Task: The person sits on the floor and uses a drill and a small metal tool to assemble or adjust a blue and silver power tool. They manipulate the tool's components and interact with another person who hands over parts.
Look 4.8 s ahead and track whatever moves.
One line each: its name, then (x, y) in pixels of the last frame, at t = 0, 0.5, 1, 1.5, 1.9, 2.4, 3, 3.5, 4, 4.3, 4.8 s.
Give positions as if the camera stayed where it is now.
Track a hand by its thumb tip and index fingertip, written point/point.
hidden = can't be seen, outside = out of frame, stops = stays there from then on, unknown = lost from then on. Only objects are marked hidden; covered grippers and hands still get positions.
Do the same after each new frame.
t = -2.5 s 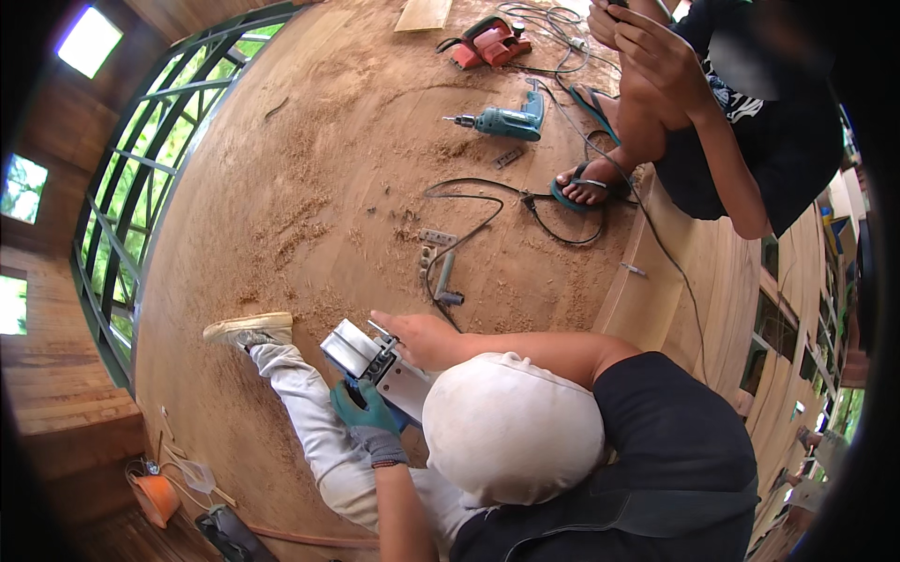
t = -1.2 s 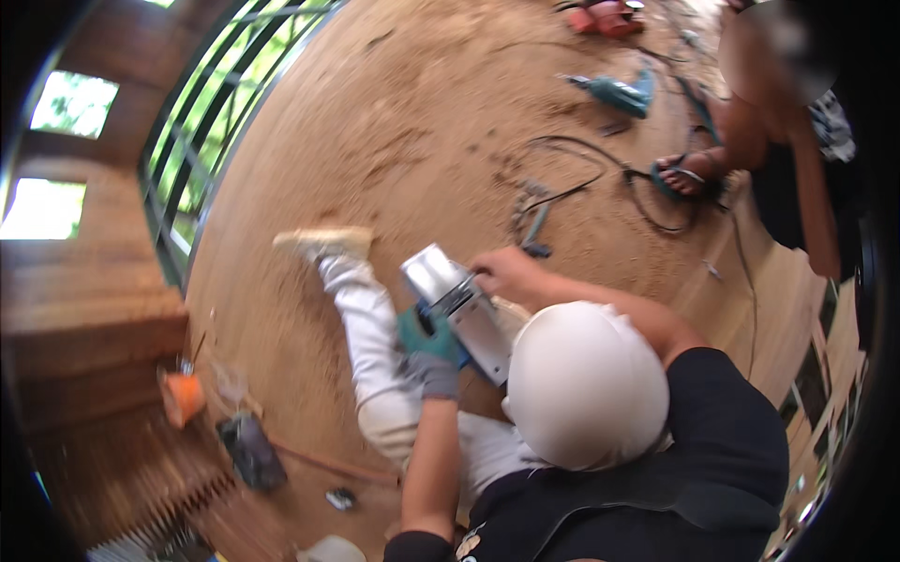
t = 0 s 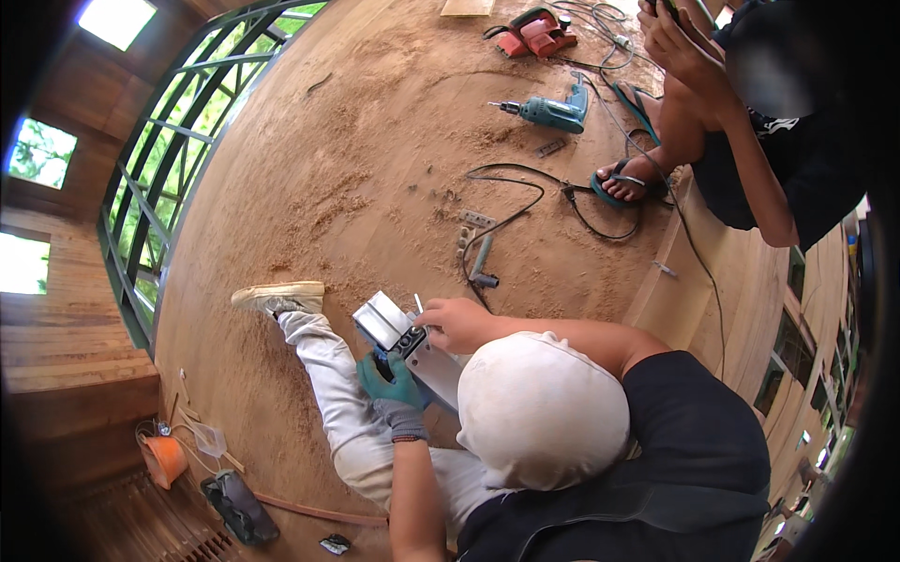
small metal T-handle wrench: (419, 309) (417, 320) (415, 318) (416, 322) (410, 326) (411, 322) (413, 319) (430, 318) (424, 321) (420, 312) (420, 313)
right hand: (431, 334)/(421, 324) (431, 339)/(421, 332) (432, 332)/(414, 323) (445, 337)/(439, 333) (420, 339)/(415, 333) (430, 321)/(415, 314) (427, 318)/(413, 314) (447, 342)/(432, 341) (454, 345)/(437, 337) (437, 347)/(413, 342) (446, 355)/(426, 347)

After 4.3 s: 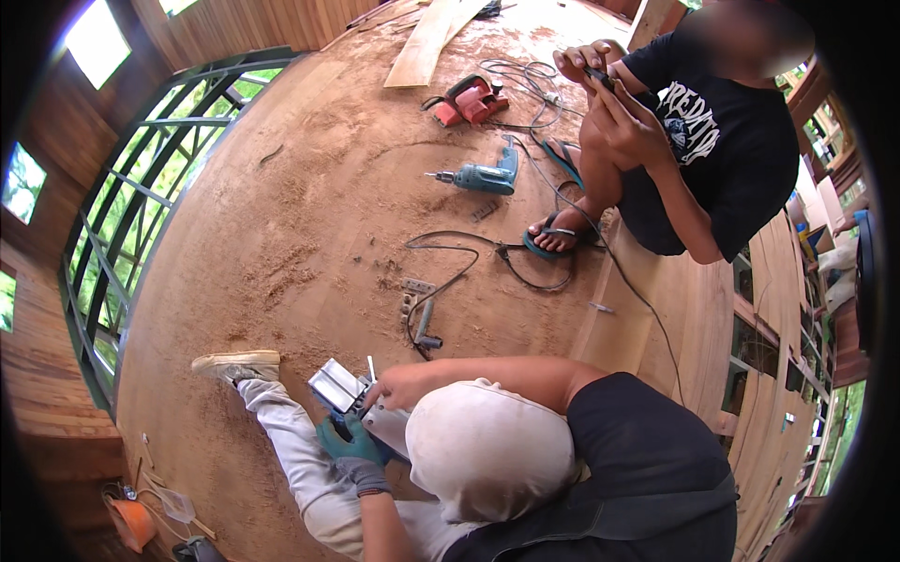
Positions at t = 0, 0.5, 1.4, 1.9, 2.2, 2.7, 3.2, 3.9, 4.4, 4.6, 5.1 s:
small metal T-handle wrench: (371, 375) (371, 376) (370, 373) (370, 396) (374, 380) (377, 378) (376, 386) stops
right hand: (389, 406)/(367, 404) (400, 413)/(380, 408) (383, 406)/(365, 404) (388, 397)/(362, 391) (402, 380)/(386, 366) (389, 375)/(394, 372) (384, 385)/(384, 381) (382, 390)/(378, 390) (411, 390)/(385, 380) (398, 393)/(366, 387) (395, 412)/(374, 408)

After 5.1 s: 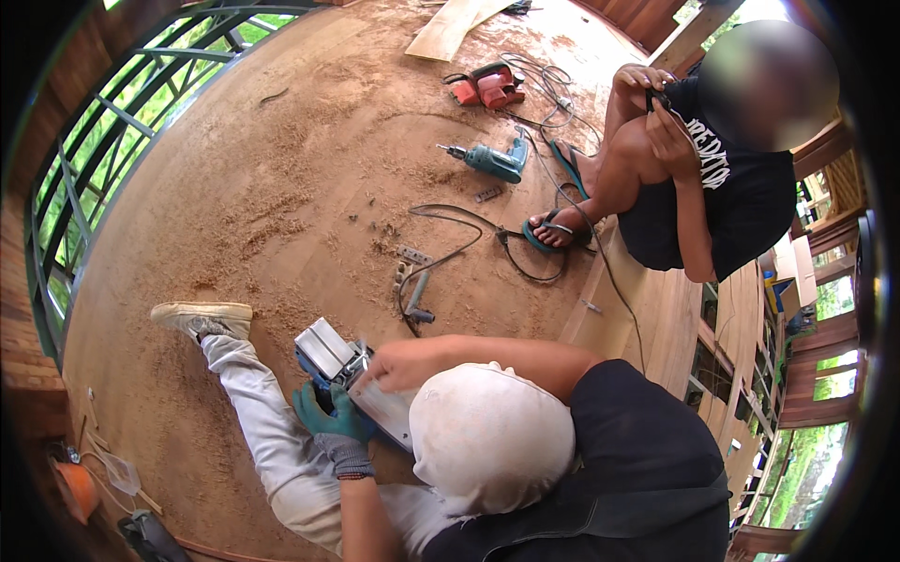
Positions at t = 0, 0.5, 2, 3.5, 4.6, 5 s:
right hand: (387, 385)/(360, 380) (396, 380)/(376, 375) (407, 375)/(384, 368) (359, 360)/(364, 361) (397, 378)/(378, 370) (392, 384)/(365, 382)

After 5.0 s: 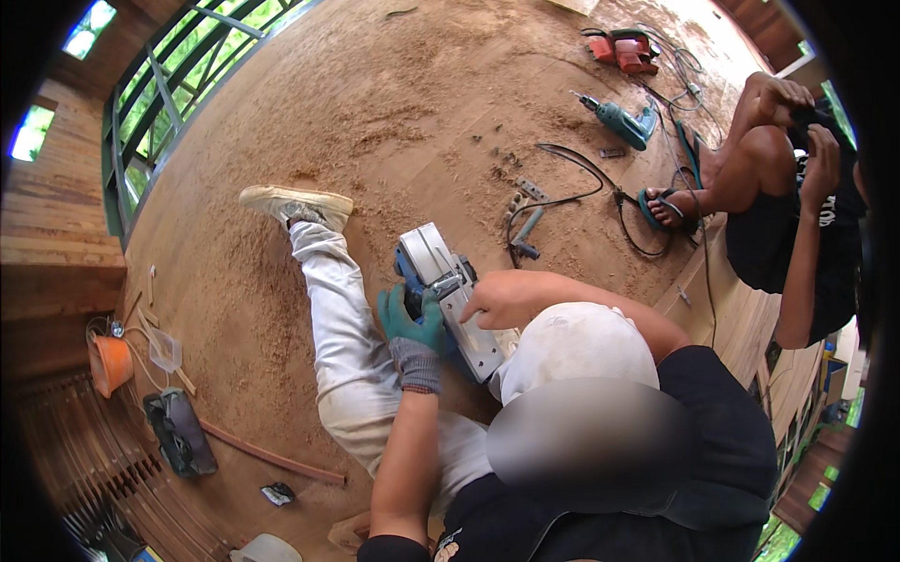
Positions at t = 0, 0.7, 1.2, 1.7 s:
left hand: (432, 298)/(400, 287) (431, 296)/(403, 288) (416, 303)/(402, 292) (411, 300)/(399, 292)
right hand: (484, 309)/(456, 301) (485, 313)/(478, 312) (439, 297)/(440, 287) (431, 294)/(435, 287)

